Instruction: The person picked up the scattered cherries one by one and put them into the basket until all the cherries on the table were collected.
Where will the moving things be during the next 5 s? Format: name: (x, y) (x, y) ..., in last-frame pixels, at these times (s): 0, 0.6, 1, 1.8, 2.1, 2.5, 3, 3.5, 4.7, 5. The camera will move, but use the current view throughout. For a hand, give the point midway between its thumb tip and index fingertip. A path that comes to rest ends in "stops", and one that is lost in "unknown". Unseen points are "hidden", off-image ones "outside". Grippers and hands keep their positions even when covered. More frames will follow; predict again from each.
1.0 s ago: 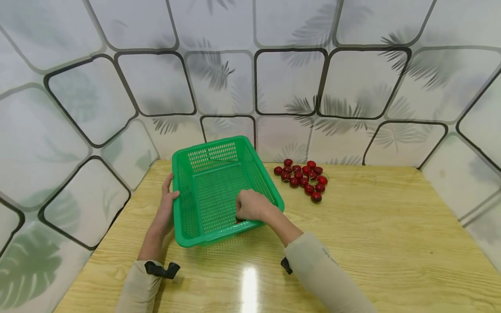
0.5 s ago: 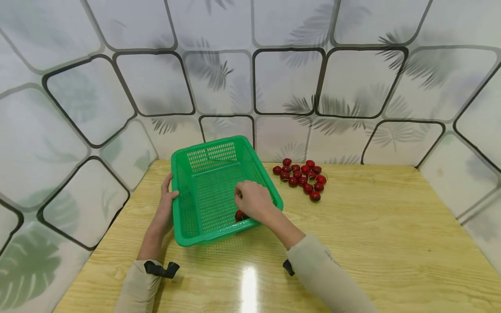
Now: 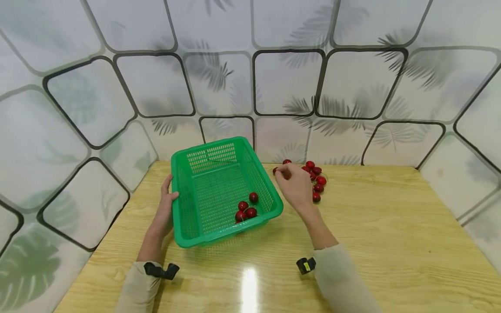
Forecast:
red cherry: (316, 197) (316, 197) (316, 197) (312, 194) (311, 193) (306, 188) (300, 182) (294, 175) (260, 204) (256, 207)
right hand: (276, 173) (322, 184) (313, 182) (306, 189) (310, 179) (315, 177) (313, 174) (299, 172) (258, 197) (256, 199)

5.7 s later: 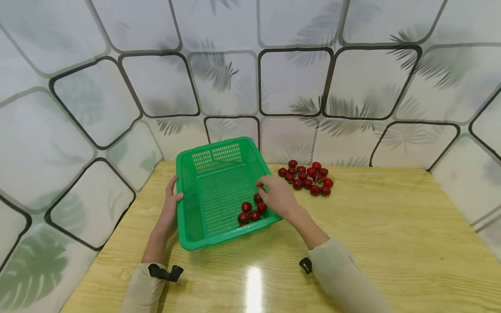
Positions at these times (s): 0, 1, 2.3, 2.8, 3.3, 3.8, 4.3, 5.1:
red cherry: (297, 184) (297, 184) hidden hidden hidden (309, 192) (307, 191) (300, 180)
right hand: (258, 188) (309, 175) (286, 191) (293, 185) (302, 183) (309, 181) (314, 182) (316, 178)

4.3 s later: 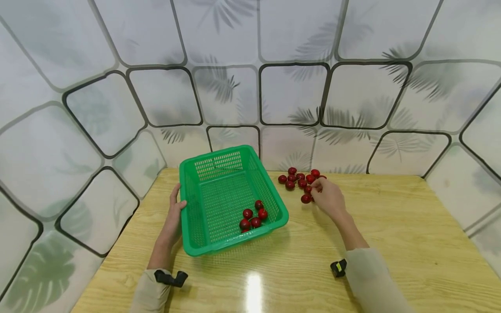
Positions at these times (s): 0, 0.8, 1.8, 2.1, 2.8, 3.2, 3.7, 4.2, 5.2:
red cherry: (306, 198) (300, 188) (231, 231) (232, 231) (232, 236) stops
right hand: (313, 189) (314, 186) (238, 222) (238, 225) (238, 224) (237, 220) (266, 196) (327, 196) (320, 200)

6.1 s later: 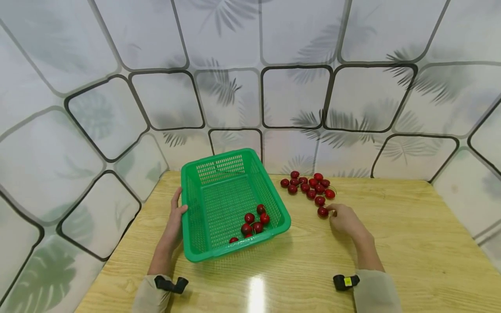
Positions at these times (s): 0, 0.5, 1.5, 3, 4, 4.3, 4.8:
red cherry: (323, 212) (325, 220) (321, 214) (233, 218) (226, 240) stops
right hand: (329, 214) (332, 219) (336, 222) (252, 214) (237, 230) (238, 226) (238, 222)

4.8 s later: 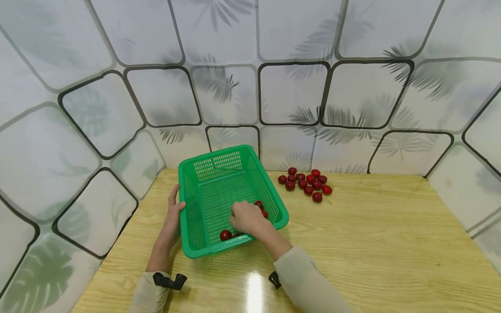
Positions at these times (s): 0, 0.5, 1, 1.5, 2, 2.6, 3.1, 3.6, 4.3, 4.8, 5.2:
red cherry: (317, 197) (317, 197) (317, 197) (317, 197) (317, 197) (317, 197) (313, 195) (311, 192) (303, 186) (263, 186) (241, 201)
right hand: (236, 219) (230, 207) (262, 178) (313, 181) (331, 203) (330, 203) (325, 201) (322, 198) (307, 186) (276, 191) (254, 205)

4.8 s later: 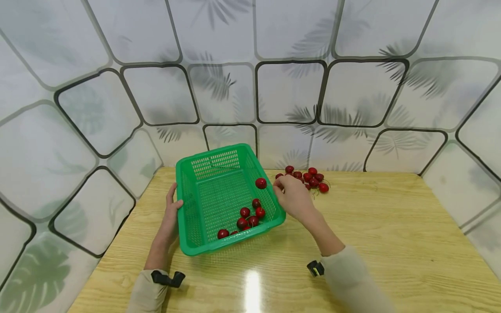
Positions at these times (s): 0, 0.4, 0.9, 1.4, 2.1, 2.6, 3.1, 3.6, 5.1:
red cherry: (261, 183) (239, 199) (236, 213) (233, 217) stops
red cherry: (306, 187) (306, 187) (306, 187) (306, 187) (306, 187) (304, 188) (303, 189) (301, 190) (270, 174)
right hand: (274, 188) (252, 203) (250, 215) (250, 217) (249, 193) (302, 176) (309, 192) (312, 199) (279, 182)

